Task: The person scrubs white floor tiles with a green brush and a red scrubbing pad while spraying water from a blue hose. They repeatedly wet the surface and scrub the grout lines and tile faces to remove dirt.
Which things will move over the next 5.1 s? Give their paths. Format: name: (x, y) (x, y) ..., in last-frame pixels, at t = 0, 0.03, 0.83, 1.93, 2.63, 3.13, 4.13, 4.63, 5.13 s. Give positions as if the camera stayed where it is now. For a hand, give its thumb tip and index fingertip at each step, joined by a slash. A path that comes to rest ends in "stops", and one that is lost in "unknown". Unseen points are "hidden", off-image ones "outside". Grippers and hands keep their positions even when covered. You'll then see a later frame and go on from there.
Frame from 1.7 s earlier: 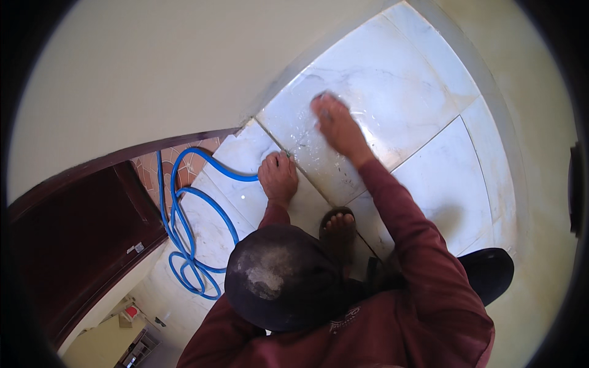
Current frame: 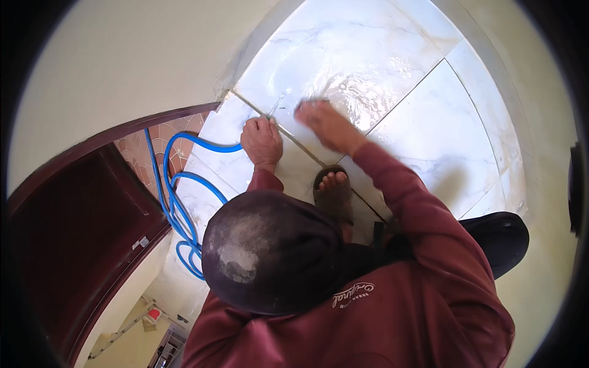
red scrubbing pad: (308, 106) (310, 117) (289, 79) (311, 103) (305, 90) (310, 95) (270, 92) (287, 104) (234, 97)
left hand: (275, 119)/(269, 120) (274, 120)/(268, 121) (283, 136)/(276, 130) stops
right hand: (323, 122)/(309, 111) (317, 137)/(301, 129) (299, 97)/(276, 91) (316, 125)/(293, 111) (306, 114)/(290, 102) (309, 120)/(292, 106) (281, 112)/(261, 104) (298, 113)/(284, 111) (245, 100)/(236, 99)

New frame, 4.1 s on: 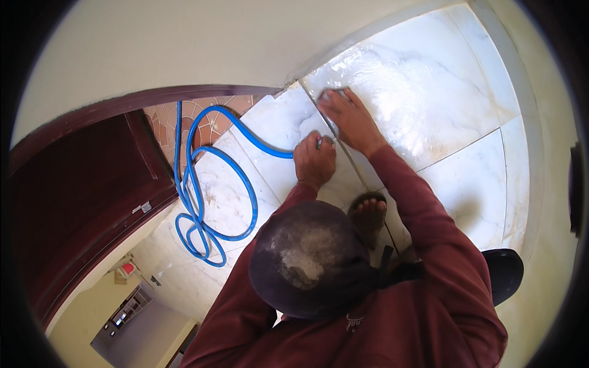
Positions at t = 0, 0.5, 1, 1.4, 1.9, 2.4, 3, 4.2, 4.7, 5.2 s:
red scrubbing pad: (333, 96) (348, 115) (295, 88) (283, 89) (286, 91) (294, 86) (297, 85) (295, 88) (319, 81) (327, 76)
right hand: (337, 119)/(320, 104) (356, 128)/(343, 121) (307, 95)/(297, 90) (294, 101)/(291, 96) (296, 99)/(296, 96) (305, 96)/(299, 90) (304, 97)/(298, 86) (302, 96)/(293, 91) (323, 92)/(309, 80) (328, 99)/(313, 86)

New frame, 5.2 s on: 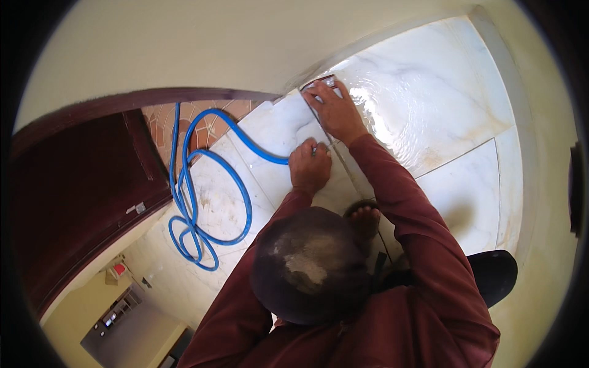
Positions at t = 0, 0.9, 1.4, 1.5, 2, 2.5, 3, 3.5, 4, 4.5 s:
blue hose with green nozzle: (244, 137) (235, 155) (240, 166) (244, 165) (238, 158) (239, 155) (243, 156) (241, 152) stops
red scrubbing pad: (318, 87) (398, 111) (381, 110) (362, 108) (306, 99) (302, 91) (344, 156) (344, 154) (346, 143) (328, 133)
left hand: (328, 155)/(323, 144) (303, 118)/(293, 121) (301, 130)/(291, 134) (305, 135)/(295, 139) (309, 143)/(300, 146) (319, 149)/(311, 145) (318, 148)/(312, 144) (318, 143)/(311, 140) stops
right hand: (320, 109)/(305, 97) (382, 128)/(383, 108) (373, 130)/(367, 114) (357, 128)/(348, 113) (313, 107)/(305, 103) (307, 96)/(307, 95) (352, 167)/(344, 161) (346, 165)/(343, 158) (345, 148)/(346, 141) (331, 134)/(330, 135)

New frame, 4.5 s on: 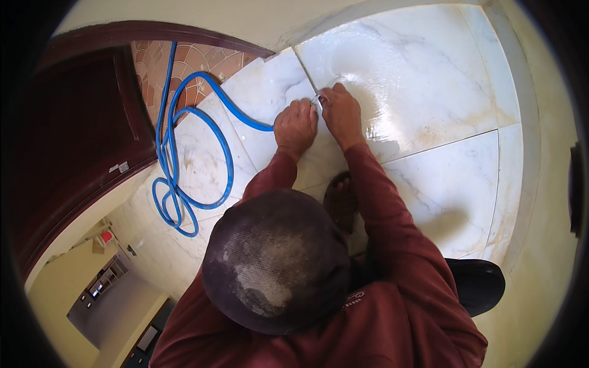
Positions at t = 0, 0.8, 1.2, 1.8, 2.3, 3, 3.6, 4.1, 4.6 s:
blue hose with green nozzle: (231, 107) (235, 104) (227, 109) (299, 99) (285, 93) (287, 93) (317, 101) (338, 101) (355, 114)
red scrubbing pad: (322, 98) (340, 55) (367, 61) (431, 128) (470, 117) (470, 125) (464, 131) (441, 109) (434, 117)
left hand: (314, 109)/(308, 105) (316, 109)/(311, 103) (301, 109)/(298, 97) (421, 100)/(411, 93) (396, 116)/(385, 108) (400, 113)/(392, 105) (426, 107)/(427, 102) (430, 92)/(438, 82) (441, 126)/(430, 119)
right hand: (325, 99)/(324, 100) (339, 59)/(339, 58) (368, 68)/(365, 61) (428, 136)/(434, 125) (460, 123)/(465, 116) (469, 131)/(470, 123) (460, 141)/(471, 132) (444, 125)/(450, 115) (432, 128)/(432, 127)

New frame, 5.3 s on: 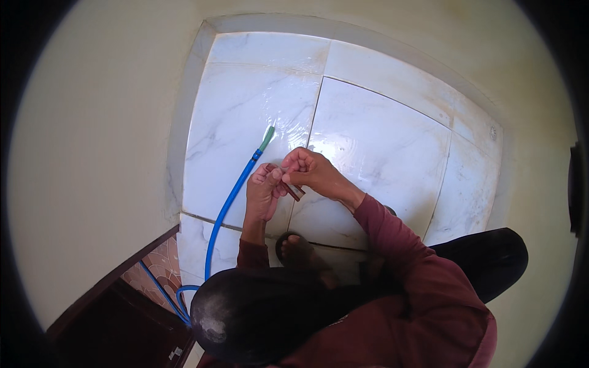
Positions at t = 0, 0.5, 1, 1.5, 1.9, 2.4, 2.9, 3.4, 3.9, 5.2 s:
blue hose with green nozzle: (218, 224) (218, 224) (218, 224) (218, 224) (218, 224) (222, 225) (220, 197) (215, 200) (215, 196) (218, 188)
red scrubbing pad: (292, 189) (283, 176) (279, 183) (292, 169) (296, 161) (300, 93) (294, 68) (285, 75) (322, 76) (282, 45)
left hand: (274, 170)/(275, 169) (278, 171)/(277, 161) (270, 175)/(276, 169) (283, 170)/(278, 166) (281, 171)/(271, 165) (255, 153)/(254, 138) (256, 128)/(259, 104) (251, 133)/(250, 112) (251, 131)/(248, 108) (255, 133)/(253, 111)
right hand: (284, 177)/(284, 168) (292, 177)/(283, 174) (285, 192)/(283, 180) (288, 165)/(284, 159) (297, 151)/(292, 152) (292, 111)/(291, 92) (288, 86)/(285, 68) (284, 93)/(279, 77) (301, 93)/(306, 74) (282, 53)/(281, 42)

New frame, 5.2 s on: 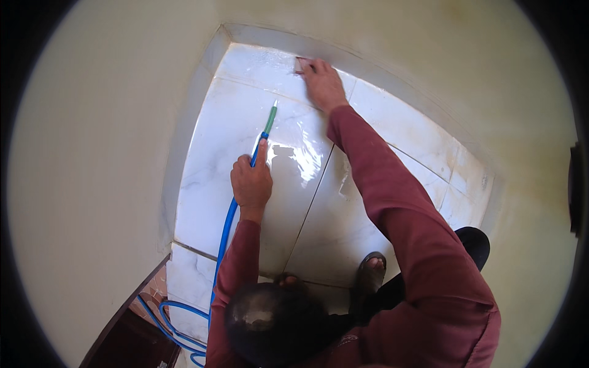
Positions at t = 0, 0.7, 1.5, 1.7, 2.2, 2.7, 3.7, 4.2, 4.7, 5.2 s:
blue hose with green nozzle: (225, 235) (232, 225) (225, 229) (233, 227) (224, 238) (221, 242) (217, 246) stops
red scrubbing pad: (305, 65) (306, 65) (395, 105) (308, 80) (343, 114) (342, 118) (348, 130) (309, 105) (303, 109) (331, 103)
right hand: (303, 75)/(304, 61) (308, 74)/(306, 67) (374, 104)/(383, 95) (302, 97)/(307, 81) (335, 127)/(331, 111) (344, 134)/(335, 115) (353, 136)/(346, 126) (319, 115)/(316, 109) (316, 113)/(313, 110) (339, 111)/(338, 108)

